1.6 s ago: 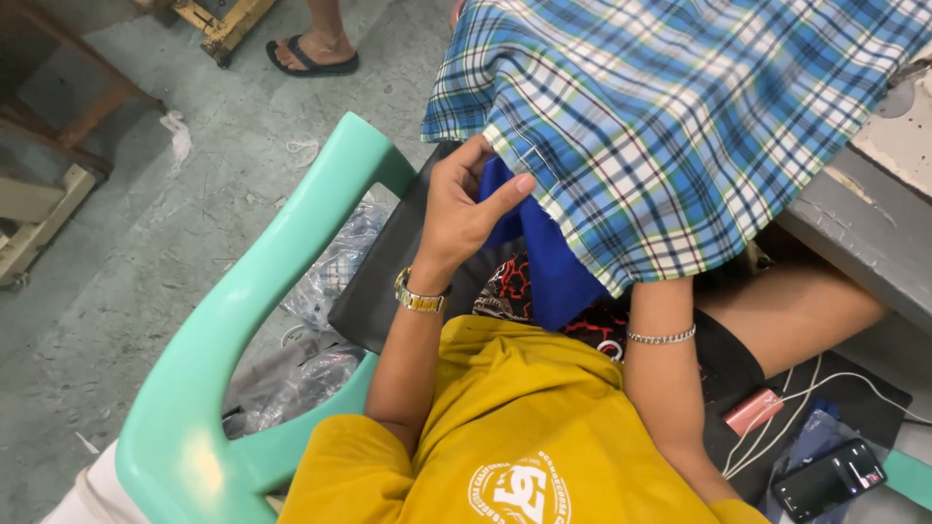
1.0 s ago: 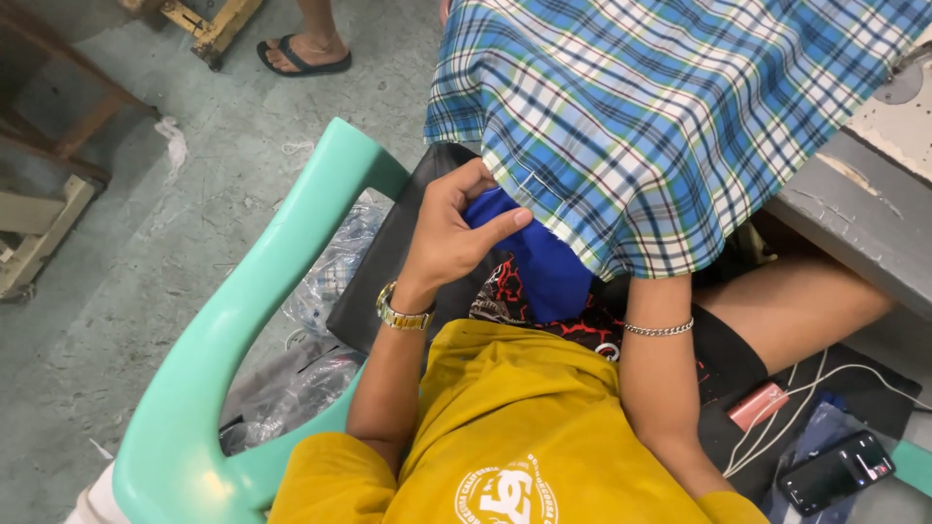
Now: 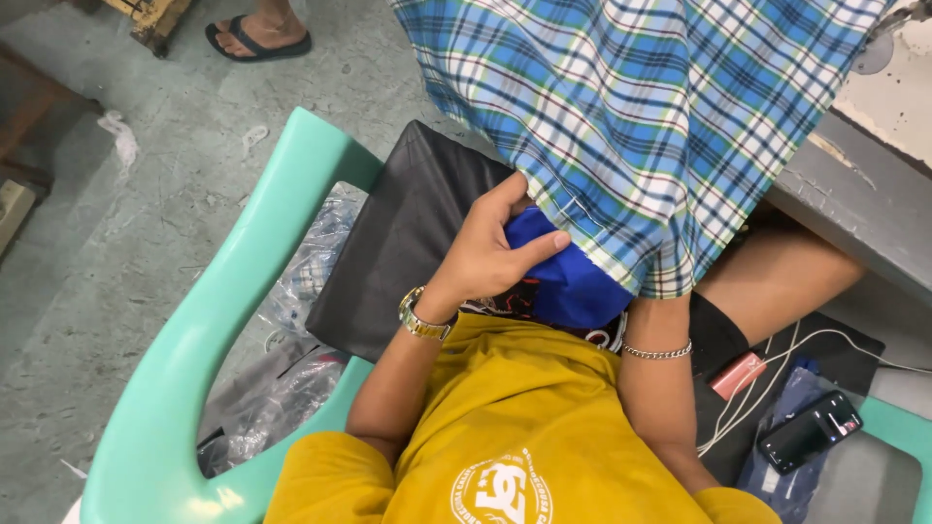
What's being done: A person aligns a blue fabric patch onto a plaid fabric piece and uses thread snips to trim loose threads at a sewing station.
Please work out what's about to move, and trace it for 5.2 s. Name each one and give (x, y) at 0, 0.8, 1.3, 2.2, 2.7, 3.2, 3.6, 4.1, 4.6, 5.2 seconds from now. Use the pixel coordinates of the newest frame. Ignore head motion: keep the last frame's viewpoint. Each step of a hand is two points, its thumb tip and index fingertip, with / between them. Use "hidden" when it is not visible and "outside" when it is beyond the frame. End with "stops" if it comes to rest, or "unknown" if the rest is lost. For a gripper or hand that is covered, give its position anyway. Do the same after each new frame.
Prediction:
blue plaid fabric: (641, 119) (640, 120) (632, 123) (628, 125) (625, 125) (616, 116) (618, 125) (621, 105) (618, 99) (622, 93)
royal blue fabric patch: (571, 282) (546, 278) (539, 261) (542, 266) (532, 265) (481, 192) (519, 193) (548, 229) (565, 229) (594, 304)
left hand: (561, 233)/(537, 221) (547, 224)/(528, 214) (522, 188)/(508, 183) (553, 207)/(536, 196) (582, 235)/(532, 177) (572, 227)/(552, 246) (617, 243)/(596, 259) (663, 293)/(624, 232) (658, 250)/(640, 247) (654, 248)/(646, 190)
right hand: (622, 226)/(610, 223) (617, 232)/(607, 229) (606, 232)/(599, 228) (603, 235)/(599, 231) (598, 235)/(595, 230) (608, 233)/(607, 228) (619, 241)/(620, 234) (614, 218)/(618, 211) (633, 231)/(638, 224) (640, 240)/(646, 248)

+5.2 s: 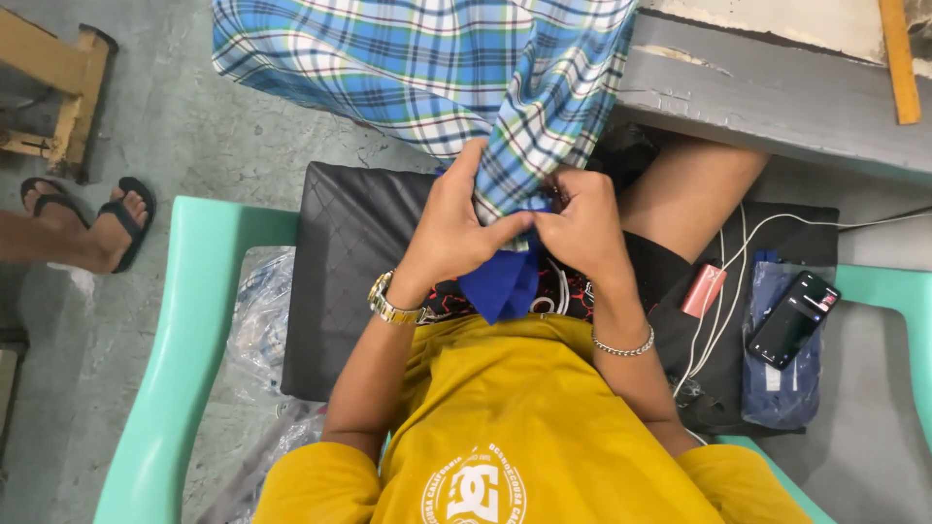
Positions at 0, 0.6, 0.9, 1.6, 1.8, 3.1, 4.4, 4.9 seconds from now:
blue plaid fabric: (444, 73) (449, 74) (455, 87) (486, 101) (491, 110) (482, 120) (506, 119) (491, 121)
royal blue fabric patch: (502, 279) (502, 254) (504, 273) (547, 273) (530, 313) (520, 294) (535, 303) (531, 303)
red and black thread snips: hidden (608, 178) (617, 191) (644, 231) (642, 230) (631, 230) (622, 287) (636, 268)
left hand: (526, 209)/(501, 157) (502, 177)/(529, 131) (524, 208)/(550, 181) (562, 233)/(574, 198) (553, 240)/(554, 188) (534, 217)/(549, 203) (553, 226)/(534, 246) (556, 249)/(514, 267)
right hand: (532, 202)/(540, 207) (547, 192)/(556, 162) (566, 190)/(573, 196) (583, 239)/(594, 231) (584, 233)/(601, 236) (568, 235)/(588, 238) (569, 265)/(573, 262) (590, 247)/(588, 269)

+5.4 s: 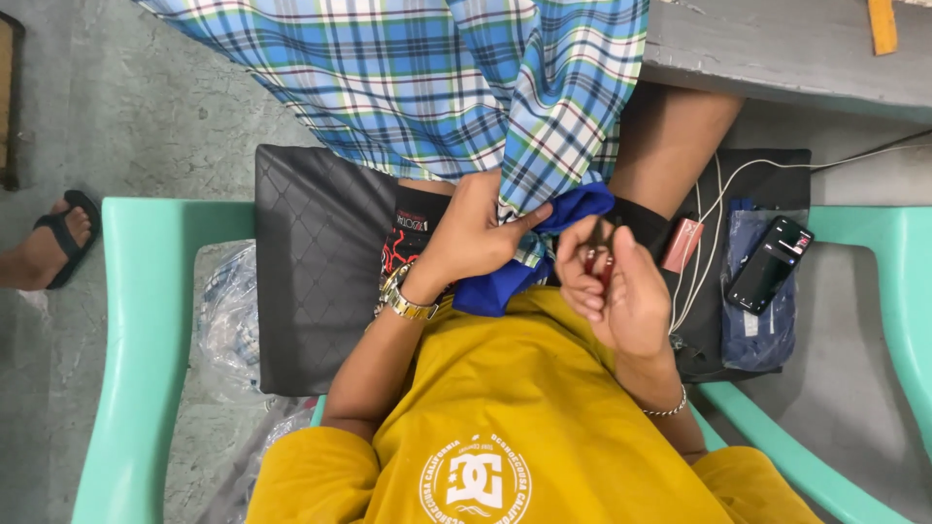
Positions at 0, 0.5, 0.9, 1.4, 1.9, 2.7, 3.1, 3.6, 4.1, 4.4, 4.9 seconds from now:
blue plaid fabric: (444, 84) (436, 89) (428, 89) (428, 86) (429, 89) (426, 90) (429, 93) (449, 102) (451, 118) (455, 119) (398, 17)
royal blue fabric patch: (513, 274) (501, 278) (498, 281) (496, 281) (494, 283) (494, 283) (495, 284) (453, 253) (486, 280) (487, 280) (506, 304)
red and black thread snips: (600, 253) (564, 251) (561, 253) (560, 253) (557, 254) (552, 252) (549, 244) (596, 230) (585, 230) (578, 230) (565, 230)
left hand: (542, 200)/(519, 223) (529, 205)/(528, 204) (524, 199)/(513, 219) (520, 197)/(508, 219) (514, 205)/(502, 222) (518, 205)/(509, 223) (520, 208)/(513, 225) (540, 251)/(541, 235) (560, 273)/(573, 251) (567, 266)/(576, 241) (520, 214)/(493, 208)
right hand: (621, 225)/(559, 249) (575, 221)/(528, 235) (566, 226)/(526, 231) (562, 227)/(522, 230) (560, 230)/(521, 232) (555, 227)/(522, 233) (553, 224)/(526, 239) (562, 234)/(557, 245) (591, 297)/(589, 307) (595, 312)/(594, 321) (533, 234)/(548, 260)

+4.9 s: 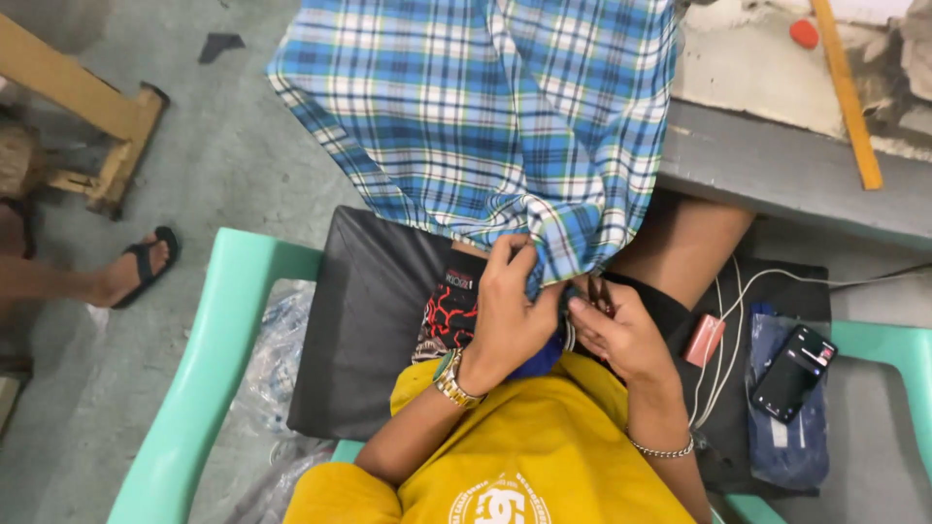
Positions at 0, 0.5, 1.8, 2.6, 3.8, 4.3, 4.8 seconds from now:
blue plaid fabric: (488, 124) (482, 122) (551, 103) (523, 127) (521, 176) (516, 181) (519, 184)
royal blue fabric patch: (542, 354) (545, 330) (591, 312) (593, 318) (591, 336) (579, 338) (582, 339)
red and black thread snips: (599, 297) (602, 281) (684, 217) (684, 255) (658, 323) (659, 291) (650, 320)
left hand: (562, 277)/(541, 269) (544, 254)/(559, 219) (642, 243)/(650, 237) (645, 246)/(643, 230) (626, 283)/(627, 267) (607, 277)/(610, 266) (609, 273)/(607, 285)
right hand: (571, 297)/(582, 321) (570, 267)/(584, 259) (652, 226)/(656, 234) (648, 266)/(647, 251) (635, 309)/(628, 298) (634, 281)/(625, 290) (624, 304)/(610, 297)

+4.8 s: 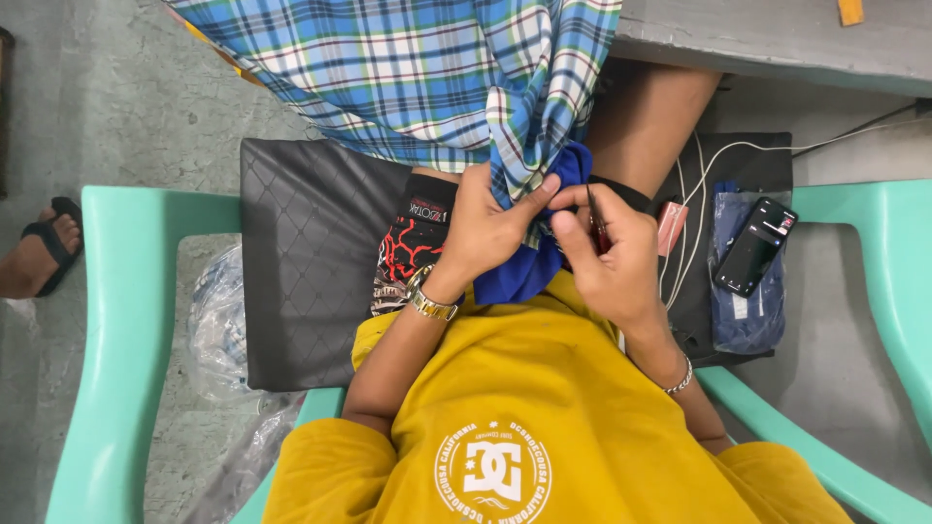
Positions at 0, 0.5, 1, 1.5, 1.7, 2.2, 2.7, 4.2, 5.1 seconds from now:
blue plaid fabric: (430, 80) (431, 83) (432, 85) (429, 86) (429, 87) (430, 89) (430, 90) (429, 94) (429, 104)
red and black thread snips: (599, 224) (588, 219) (577, 226) (574, 226) (572, 225) (572, 226) (569, 224) (560, 217) (598, 191)
right hand: (568, 210)/(553, 206) (601, 204)/(557, 208) (587, 200)/(547, 208) (584, 201)/(545, 210) (584, 200)/(543, 210) (584, 202)/(542, 210) (579, 202)/(539, 211) (570, 198)/(552, 232) (567, 189)/(564, 191)

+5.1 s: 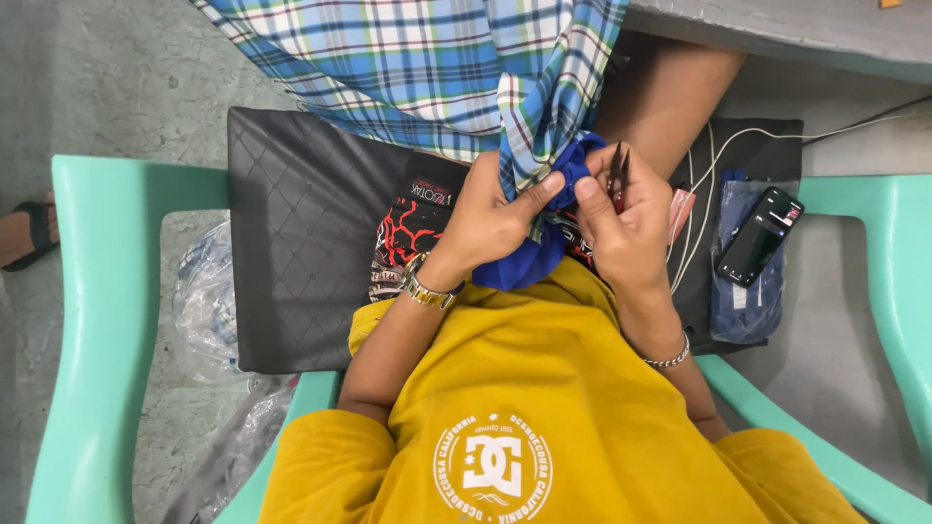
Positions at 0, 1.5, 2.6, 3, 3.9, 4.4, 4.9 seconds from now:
red and black thread snips: (617, 178) (580, 216) (611, 185) (624, 197) (574, 219) (564, 208) (603, 193)
left hand: (560, 168)/(566, 165) (561, 172)/(548, 202) (547, 176)/(552, 166) (544, 170)/(553, 155) (548, 173)/(547, 176) (549, 176)/(552, 169) (540, 175)/(547, 162)
right hand: (585, 175)/(581, 177) (588, 197)/(550, 201) (575, 177)/(577, 176) (633, 175)/(590, 184) (581, 196)/(536, 204) (573, 194)/(549, 225) (571, 179)/(573, 175)

